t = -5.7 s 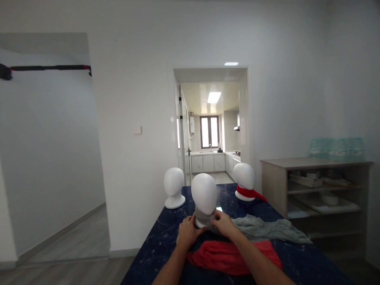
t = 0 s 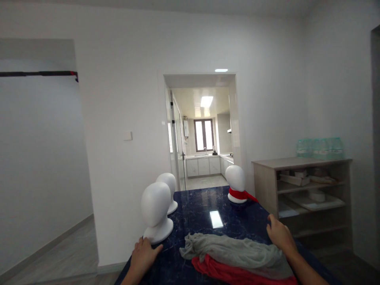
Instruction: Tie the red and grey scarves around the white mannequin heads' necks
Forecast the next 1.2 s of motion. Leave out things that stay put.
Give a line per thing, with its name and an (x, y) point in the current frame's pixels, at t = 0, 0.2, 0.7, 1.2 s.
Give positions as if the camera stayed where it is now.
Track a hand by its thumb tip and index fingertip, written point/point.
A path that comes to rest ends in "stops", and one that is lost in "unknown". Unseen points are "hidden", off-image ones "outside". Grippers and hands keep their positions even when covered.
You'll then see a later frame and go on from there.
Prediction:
grey scarf: (235, 250) (241, 254) (238, 239) hidden
coral red scarf: (232, 273) (232, 275) (247, 255) hidden
left hand: (161, 244)/(154, 238) (206, 275)/(208, 252) (228, 251)/(230, 246) unknown

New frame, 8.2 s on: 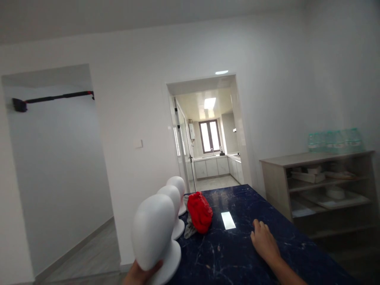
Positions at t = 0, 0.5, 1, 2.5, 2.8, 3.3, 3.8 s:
right hand: (255, 231)/(253, 227) (255, 231)/(254, 226) (252, 229)/(252, 226) (248, 230)/(251, 224) stops

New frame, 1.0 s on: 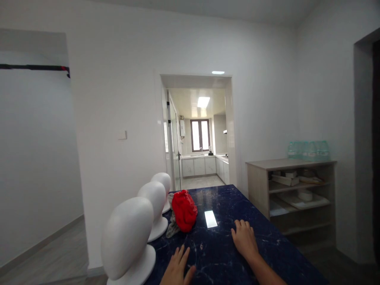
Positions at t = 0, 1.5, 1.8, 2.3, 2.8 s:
left hand: (195, 261)/(192, 243) (197, 238)/(200, 232) (197, 238)/(200, 231) unknown

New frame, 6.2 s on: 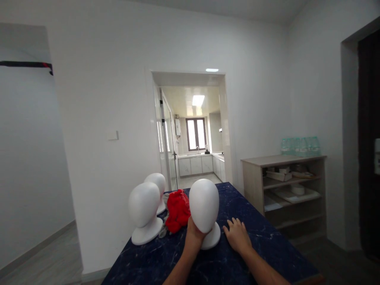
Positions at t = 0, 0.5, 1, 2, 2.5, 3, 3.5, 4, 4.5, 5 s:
bright red long scarf: (178, 211) (178, 211) (178, 211) (174, 218) (164, 196) (169, 164) (180, 207) (185, 204) (164, 158) (188, 144)
left hand: (210, 227)/(198, 211) (209, 227)/(196, 212) (186, 240)/(187, 222) (174, 207)/(173, 208) (163, 185)/(162, 187) (151, 162)/(148, 167) (105, 202)/(121, 206) (182, 215)/(180, 223) (162, 129)/(168, 124) (144, 117)/(140, 100)

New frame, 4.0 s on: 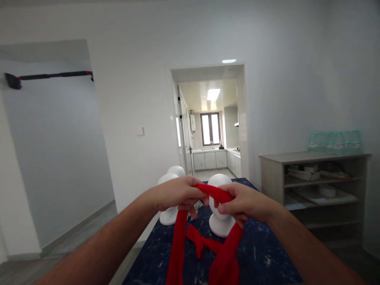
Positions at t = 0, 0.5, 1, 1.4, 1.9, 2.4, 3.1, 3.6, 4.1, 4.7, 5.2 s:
bright red long scarf: (211, 192) (192, 151) (213, 138) (200, 164) (225, 200) (267, 173) (238, 168) (242, 176) (243, 182) (247, 183) (245, 168)
left hand: (210, 200)/(208, 206) (192, 125)/(196, 120) (175, 114)/(172, 99) (169, 103)/(170, 90) (185, 142)/(187, 122) (220, 142)/(212, 106) (195, 129)/(196, 126) (174, 131)/(194, 140) (170, 122)/(176, 136) (189, 144)/(185, 147) (194, 148)/(193, 145)
right hand: (217, 216)/(214, 212) (211, 215)/(221, 236) (251, 157)/(261, 172) (229, 208)/(238, 234) unknown

